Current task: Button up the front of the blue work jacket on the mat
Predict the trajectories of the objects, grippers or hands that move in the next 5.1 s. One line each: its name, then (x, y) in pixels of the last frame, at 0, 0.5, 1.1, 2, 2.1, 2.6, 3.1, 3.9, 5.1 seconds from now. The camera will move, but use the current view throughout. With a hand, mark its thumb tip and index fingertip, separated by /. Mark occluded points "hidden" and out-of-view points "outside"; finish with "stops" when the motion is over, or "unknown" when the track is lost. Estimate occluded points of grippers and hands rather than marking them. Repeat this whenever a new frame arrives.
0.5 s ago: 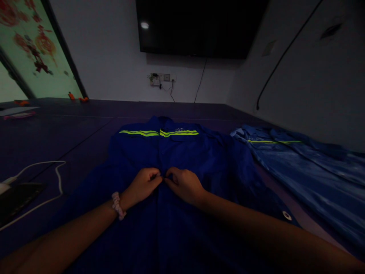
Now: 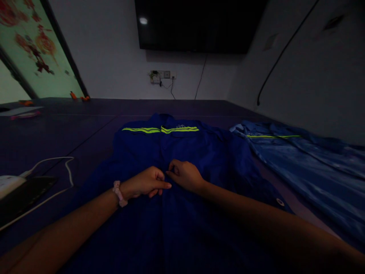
dark blue work jacket with neon stripes: (167, 190) (166, 202) (168, 197) (169, 196) (168, 197) (168, 197) (169, 197) (168, 195) (171, 194)
left hand: (174, 186)/(162, 193) (174, 206)/(159, 213) (174, 198)/(167, 206) (174, 213)/(163, 215) (173, 218)/(162, 216) (167, 213)/(174, 209) (170, 224)/(165, 217) (173, 196)/(164, 197) (174, 197)/(166, 199)
right hand: (168, 174)/(170, 172) (167, 186)/(180, 199) (172, 187)/(178, 198) (166, 203)/(181, 206) (166, 208)/(182, 206) (168, 205)/(184, 208) (181, 197)/(191, 205) (172, 196)/(176, 198) (178, 187)/(177, 198)

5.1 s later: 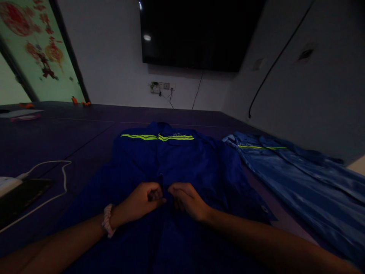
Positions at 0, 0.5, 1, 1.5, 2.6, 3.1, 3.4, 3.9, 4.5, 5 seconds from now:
left hand: (167, 201)/(160, 202) (168, 200)/(158, 201) (162, 198)/(160, 201) (158, 203)/(158, 202) (160, 201)/(159, 204) (163, 196)/(159, 204) (157, 205)/(161, 203) stops
right hand: (171, 191)/(170, 201) (173, 204)/(168, 201) (170, 206)/(167, 204) (165, 205)/(167, 205) (164, 207)/(166, 206) (164, 206)/(166, 205) (166, 204)/(168, 204) (167, 203)/(169, 207) stops

